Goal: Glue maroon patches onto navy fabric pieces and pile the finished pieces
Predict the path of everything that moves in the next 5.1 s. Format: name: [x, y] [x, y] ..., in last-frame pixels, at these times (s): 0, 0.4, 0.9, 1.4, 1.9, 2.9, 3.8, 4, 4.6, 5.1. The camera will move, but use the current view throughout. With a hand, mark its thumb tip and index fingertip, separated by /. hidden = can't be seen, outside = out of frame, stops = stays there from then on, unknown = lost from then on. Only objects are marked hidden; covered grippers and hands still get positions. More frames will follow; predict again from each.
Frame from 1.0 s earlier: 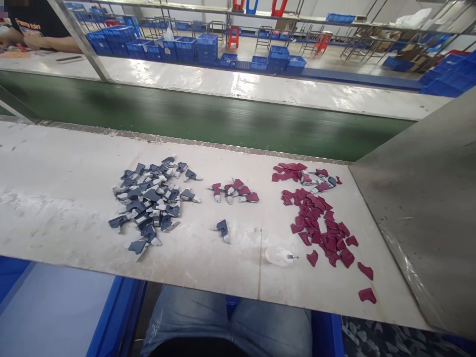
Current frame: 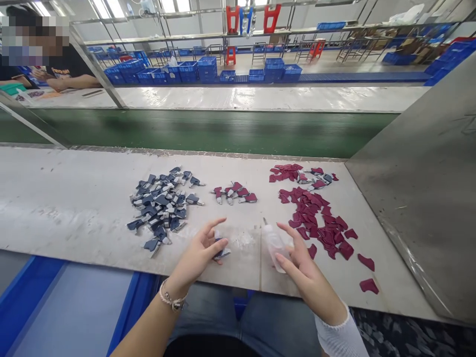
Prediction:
translucent glue bottle: [275, 248] [306, 282] [296, 300] [294, 308] [295, 309] [289, 313] [296, 325] [296, 322] [298, 323] [297, 314]
navy fabric piece: [220, 249] [233, 259] [247, 280] [250, 286] [251, 287] [247, 281] stops
left hand: [228, 235]/[227, 222] [247, 274]/[242, 241] [264, 311]/[244, 275] [262, 314]/[248, 282] [261, 312]/[250, 282] [257, 309]/[248, 277] [256, 305]/[249, 275] [258, 309]/[251, 278] [259, 302]/[250, 275] [263, 305]/[248, 276]
right hand: [279, 249]/[275, 228] [298, 295]/[289, 266] [275, 312]/[276, 283] [267, 305]/[277, 297] [267, 304]/[274, 298] [259, 311]/[267, 304] [263, 324]/[272, 315] [264, 322]/[272, 315] [267, 317]/[281, 320] [267, 306]/[275, 308]

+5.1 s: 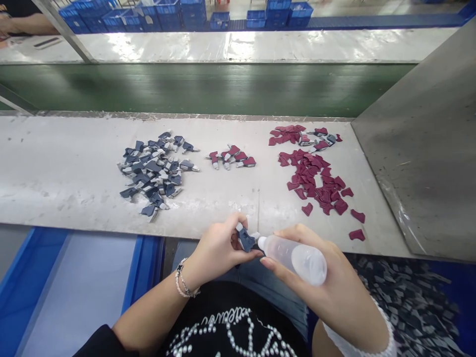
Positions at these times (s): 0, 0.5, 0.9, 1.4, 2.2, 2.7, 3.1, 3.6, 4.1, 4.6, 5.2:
translucent glue bottle: [295, 258] [315, 230] [263, 196] [248, 191] stops
navy fabric piece: [247, 239] [233, 225] [228, 219] [232, 227] [241, 230] [244, 227] [242, 225] [243, 228] [242, 232] [242, 234] [246, 236]
maroon patch: hidden hidden hidden hidden [297, 181] [266, 221] [254, 227] [247, 230] [244, 236] [245, 240] [248, 242]
left hand: [260, 254]/[246, 232] [252, 246]/[236, 218] [237, 230]/[229, 216] [238, 233]/[230, 225] [245, 235]/[238, 228] [247, 233]/[237, 226] [248, 231]/[238, 224] [251, 239]/[241, 230] [250, 246]/[241, 237] [252, 249]/[244, 239] [252, 256]/[244, 240]
right hand: [265, 254]/[273, 255] [289, 234]/[295, 218] [255, 203]/[256, 186] [288, 189]/[285, 180] [295, 190]/[292, 185] [265, 222]/[260, 223] [255, 227]/[263, 229] [249, 228]/[261, 228] [247, 235]/[253, 236] [248, 226]/[256, 241] [254, 233]/[248, 234]

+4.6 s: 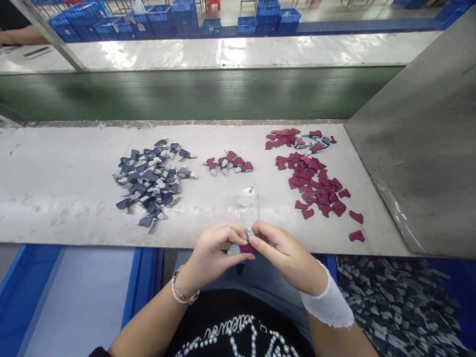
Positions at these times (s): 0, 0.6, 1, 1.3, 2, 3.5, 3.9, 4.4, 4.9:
translucent glue bottle: [247, 197] [247, 197] [247, 197] [247, 197] [247, 197] [247, 197] [248, 196] [278, 214] [299, 248]
navy fabric piece: [244, 245] [247, 247] [248, 247] [250, 246] [253, 240] [235, 178] stops
navy fabric piece: [184, 173] [184, 173] [184, 173] [184, 173] [184, 173] hidden [189, 180] [222, 214] [235, 233]
left hand: [255, 259]/[245, 248] [254, 265]/[246, 250] [255, 264]/[248, 248] [256, 262]/[251, 249] [251, 247]/[252, 245] [198, 177]/[204, 163] [198, 180]/[199, 179] [233, 218]/[220, 199] [250, 244]/[235, 223]
right hand: [250, 235]/[257, 250] [255, 242]/[249, 242] [257, 243]/[251, 245] [258, 242]/[258, 248] [263, 246]/[245, 234] [258, 219]/[265, 226] [242, 202]/[241, 189] [271, 224]/[265, 196] [272, 258]/[269, 233]

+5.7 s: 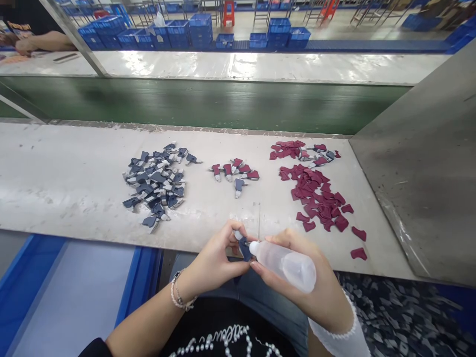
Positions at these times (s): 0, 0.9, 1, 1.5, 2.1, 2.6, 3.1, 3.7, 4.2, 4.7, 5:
translucent glue bottle: [286, 265] [289, 273] [289, 273] [288, 268] [289, 271] [287, 272] [286, 272] [282, 263] [296, 245] [262, 212] [251, 212]
navy fabric piece: [243, 246] [248, 245] [248, 245] [246, 246] [247, 249] [247, 247] [242, 245] [241, 244] [231, 238] [225, 232] [228, 235]
left hand: [251, 265]/[246, 239] [255, 264]/[248, 239] [257, 265]/[249, 240] [259, 267]/[251, 241] [258, 269]/[251, 243] [252, 266]/[249, 242] [251, 259]/[244, 239] [254, 260]/[244, 240] [248, 253]/[230, 232] [232, 238]/[224, 228] [236, 242]/[226, 232]
right hand: [257, 261]/[264, 252] [260, 271]/[267, 266] [261, 269]/[266, 264] [260, 266]/[267, 261] [261, 271]/[270, 267] [259, 274]/[270, 268] [258, 269]/[277, 273] [255, 261]/[264, 260] [268, 250]/[278, 236] [256, 219]/[252, 202] [259, 219]/[260, 199]

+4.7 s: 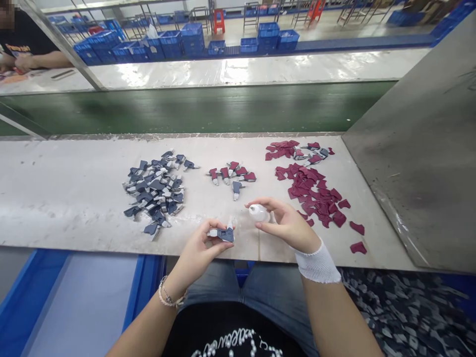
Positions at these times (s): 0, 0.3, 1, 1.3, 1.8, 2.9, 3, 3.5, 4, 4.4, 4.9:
translucent glue bottle: [260, 213] [249, 213] stops
navy fabric piece: [224, 235] [227, 237] [243, 247] [249, 249] [244, 241] [246, 241] [247, 242] [247, 245] [249, 244] [247, 246] [248, 249]
maroon patch: [299, 215] [299, 215] [303, 213] [294, 214] [279, 239] [254, 249] [253, 250] [253, 251] [252, 249] [250, 248] [250, 253]
left hand: [232, 241]/[224, 231] [236, 244]/[227, 235] [251, 256]/[241, 244] [258, 258]/[246, 245] [253, 248]/[240, 240] [252, 250]/[243, 241] [253, 250]/[243, 243] [255, 257]/[246, 243] [251, 250]/[248, 244] [256, 257]/[247, 248] [257, 263]/[249, 252]
right hand: [254, 220]/[249, 203] [258, 220]/[258, 200] [304, 217]/[298, 211] [295, 216]/[288, 215] [276, 241]/[270, 241] [257, 245]/[263, 249] [256, 244]/[262, 250] [257, 244]/[263, 252] [257, 242]/[263, 250] [253, 242]/[263, 249] [253, 243]/[254, 251]

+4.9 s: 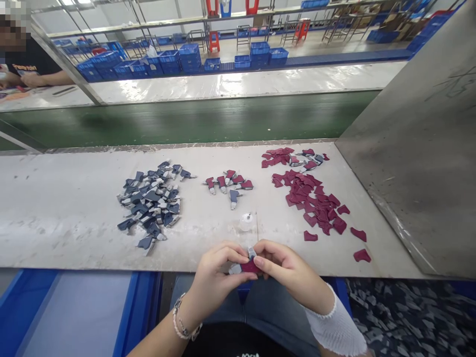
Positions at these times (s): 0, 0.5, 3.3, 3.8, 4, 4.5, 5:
translucent glue bottle: [246, 222] [246, 222] hidden hidden [273, 180] [276, 182] [270, 178]
maroon patch: [249, 266] [245, 262] [248, 197] stops
navy fabric piece: [185, 174] [185, 174] [222, 188] [221, 182] [224, 181] [229, 192] [230, 191]
left hand: [256, 277]/[247, 265] [253, 272]/[244, 261] [222, 188]/[226, 185] [230, 196]/[224, 184] [235, 198]/[225, 185] [238, 194]/[235, 198] [242, 207]/[233, 197]

